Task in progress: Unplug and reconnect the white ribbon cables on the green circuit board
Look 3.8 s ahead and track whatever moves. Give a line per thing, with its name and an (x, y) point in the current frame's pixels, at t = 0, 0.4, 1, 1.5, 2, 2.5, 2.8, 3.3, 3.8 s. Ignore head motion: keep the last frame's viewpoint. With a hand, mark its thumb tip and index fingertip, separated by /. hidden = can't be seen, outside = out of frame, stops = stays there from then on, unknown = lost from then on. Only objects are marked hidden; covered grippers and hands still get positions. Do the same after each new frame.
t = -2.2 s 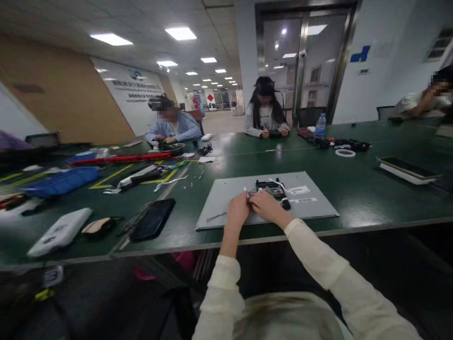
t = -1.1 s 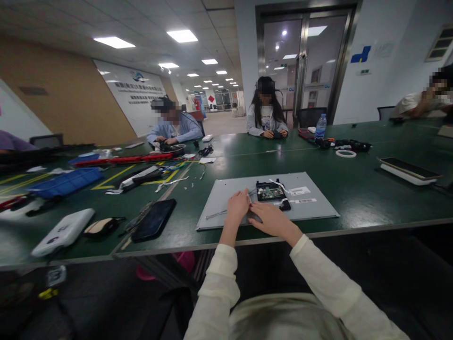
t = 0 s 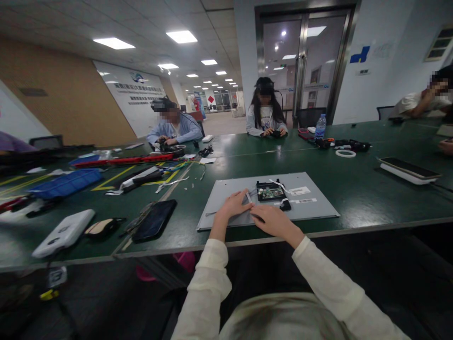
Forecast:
grey flat display panel: (268, 200) (268, 200) (267, 200) (281, 188) (313, 185) (326, 182) (326, 182) (336, 181) (342, 180)
left hand: (252, 204)/(248, 191) (250, 205)/(247, 190) (234, 185)/(234, 181) (236, 188)/(236, 186) (237, 192)/(238, 190) (239, 195)/(241, 190) (239, 195)/(242, 193) (240, 197)/(244, 194) (241, 200)/(245, 197)
right hand: (254, 219)/(250, 215) (254, 221)/(249, 217) (252, 224)/(246, 207) (254, 196)/(253, 187) (276, 179)/(279, 175) (290, 183)/(288, 176) (296, 183)/(289, 179) (302, 179)/(296, 176) (305, 178)/(301, 175)

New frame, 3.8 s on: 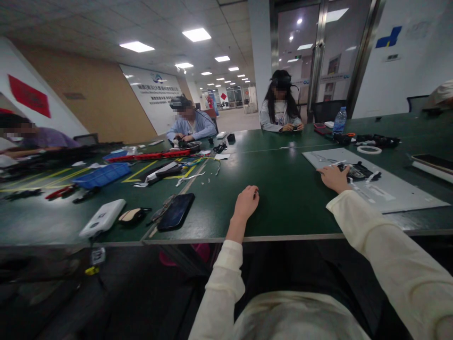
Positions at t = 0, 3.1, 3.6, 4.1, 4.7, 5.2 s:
green circuit board in black housing: (357, 171) hidden (352, 166) (352, 152) (302, 164) (274, 187)
left hand: (257, 194)/(260, 192) (260, 196)/(263, 195) (260, 197)/(264, 195) (260, 196)/(265, 194) (253, 187)/(257, 181) (266, 195)/(265, 184)

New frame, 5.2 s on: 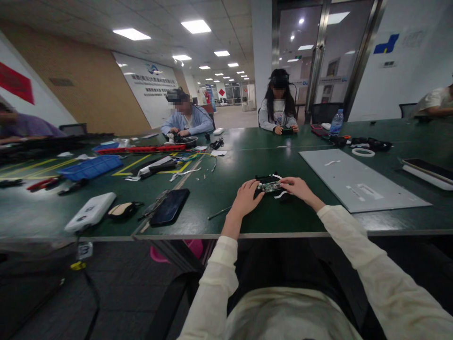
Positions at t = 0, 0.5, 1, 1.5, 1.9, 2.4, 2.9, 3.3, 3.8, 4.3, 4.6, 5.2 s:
grey flat display panel: (357, 178) (357, 178) (357, 178) (357, 178) (357, 178) (357, 178) (357, 178) (357, 178) (356, 177) (354, 180) (353, 180) (331, 179)
white tape strip: (331, 162) (331, 162) (331, 162) (316, 156) (284, 141) (245, 195) (244, 198) (249, 199) (254, 186) stops
left hand: (262, 193)/(261, 183) (261, 196)/(262, 188) (260, 194)/(262, 185) (258, 193)/(261, 185) (262, 195)/(263, 186) (256, 199)/(261, 186) (258, 197)/(260, 186) (261, 194)/(262, 185) (270, 192)/(265, 174) (273, 198)/(265, 177) (273, 197)/(265, 176) (272, 194)/(265, 173)
right hand: (281, 186)/(278, 185) (291, 182)/(287, 183) (343, 155)/(340, 157) (332, 150)/(324, 151) (310, 142)/(304, 142) (248, 201)/(246, 189) (247, 198)/(253, 182) (284, 172)/(287, 163) (324, 175)/(330, 175) (320, 177)/(326, 177) (317, 178)/(324, 177) (304, 185)/(309, 179)

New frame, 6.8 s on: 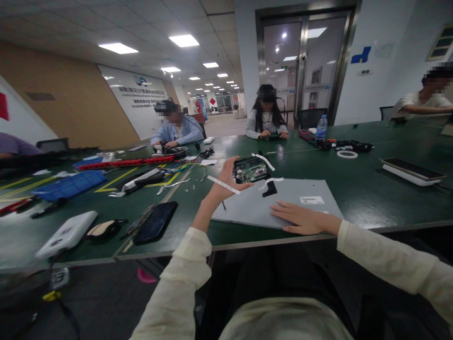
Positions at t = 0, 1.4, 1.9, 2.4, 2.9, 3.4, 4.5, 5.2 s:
green circuit board in black housing: (251, 170) (269, 192) stops
white tape strip: (224, 184) (224, 208) (202, 242) (206, 242) (262, 186) stops
white ribbon strip: (264, 161) (264, 161) (264, 161) (264, 161) (281, 184) (282, 185) (284, 186) (288, 176)
left hand: (251, 185)/(241, 159) (245, 210)/(243, 195) (219, 225)/(218, 219) (217, 223)/(219, 218) (270, 183)/(272, 180) (271, 188)/(269, 181) (273, 188)/(272, 183) (272, 186)/(269, 175)
right hand: (286, 231)/(272, 213) (281, 190)/(276, 181) (281, 196)/(277, 182) (281, 198)/(277, 182) (287, 186)/(284, 185) (285, 190)/(285, 192) (286, 184)/(282, 176) (294, 173)/(289, 166)

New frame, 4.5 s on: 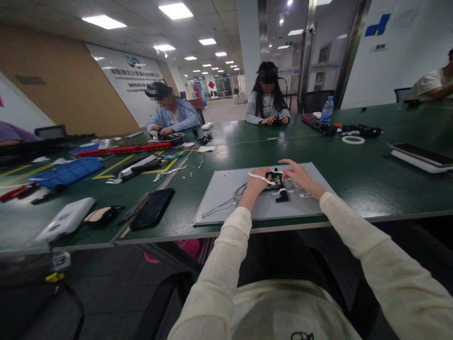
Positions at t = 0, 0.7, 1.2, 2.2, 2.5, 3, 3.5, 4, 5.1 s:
white tape strip: (260, 178) (259, 176) (243, 160) (265, 165) (266, 166) (267, 166) (265, 165) (263, 164) (263, 175)
white ribbon strip: (278, 172) (283, 161) (280, 156) (280, 170) (280, 172) (280, 173) stops
left hand: (270, 175)/(270, 170) (269, 173)/(266, 162) (257, 146)/(273, 155) (270, 162)/(270, 164) (271, 165)/(271, 167) (273, 166)/(273, 167) (271, 167)/(270, 164) (271, 166)/(273, 167) (272, 175)/(274, 174)
right hand: (284, 171)/(280, 163) (292, 159)/(288, 152) (294, 160)/(289, 152) (289, 175)/(286, 171) (288, 176)/(286, 173) (287, 177)/(286, 175) (286, 178)/(285, 176) (288, 178)/(283, 174) (287, 180)/(281, 176)

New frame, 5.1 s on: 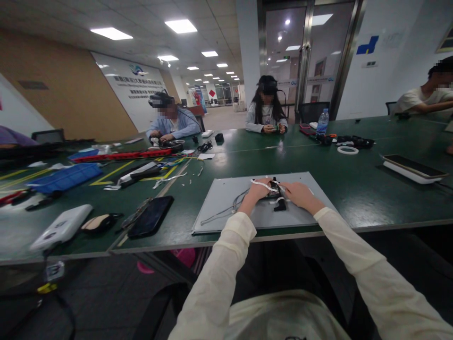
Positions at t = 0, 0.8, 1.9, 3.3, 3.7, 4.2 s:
white tape strip: (263, 184) (263, 184) (267, 183) (267, 184) (262, 193) (266, 210)
left hand: (271, 185)/(273, 183) (271, 189)/(271, 186) (278, 184)/(275, 185) (273, 184)/(272, 187) (270, 186)/(274, 184) (269, 202)/(274, 192)
right hand: (286, 190)/(280, 186) (283, 192)/(278, 186) (284, 192)/(281, 187) (286, 192)/(280, 185) (288, 188)/(287, 191) (284, 196)/(286, 199)

